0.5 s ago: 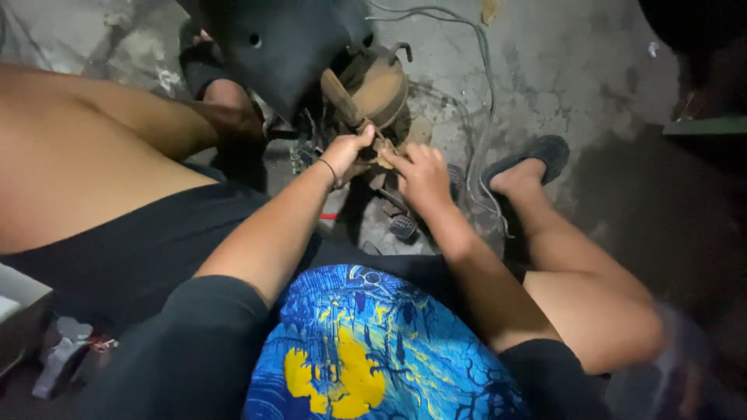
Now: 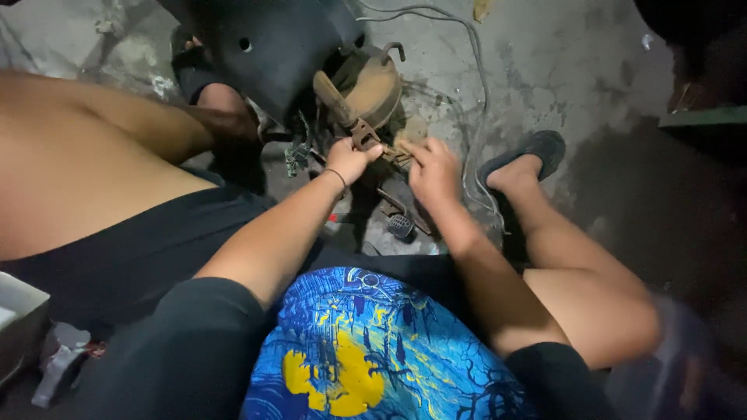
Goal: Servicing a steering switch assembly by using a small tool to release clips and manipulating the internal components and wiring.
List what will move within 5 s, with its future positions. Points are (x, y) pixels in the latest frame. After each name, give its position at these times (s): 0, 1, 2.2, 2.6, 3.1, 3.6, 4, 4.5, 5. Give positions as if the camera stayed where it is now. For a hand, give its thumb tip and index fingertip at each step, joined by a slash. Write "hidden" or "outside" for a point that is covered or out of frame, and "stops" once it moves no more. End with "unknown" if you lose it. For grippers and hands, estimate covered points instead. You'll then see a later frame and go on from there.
small tan piece of sandpaper: (402, 146) (380, 144) (389, 143) (402, 147) (390, 151) (384, 141) (401, 149) (383, 135) (393, 147)
left hand: (385, 148)/(367, 147) (366, 130)/(352, 125) (375, 147)/(369, 143) (379, 149)/(365, 151) (371, 133)/(358, 142) (376, 131)/(359, 142) (378, 128)/(360, 142) (381, 130)/(363, 142) (374, 127)/(367, 137)
right hand: (416, 160)/(404, 150) (400, 160)/(387, 148) (407, 157)/(396, 150) (412, 159)/(403, 152) (400, 157)/(388, 147) (404, 156)/(388, 135) (411, 162)/(399, 140) (401, 158)/(386, 134) (409, 167)/(396, 141)

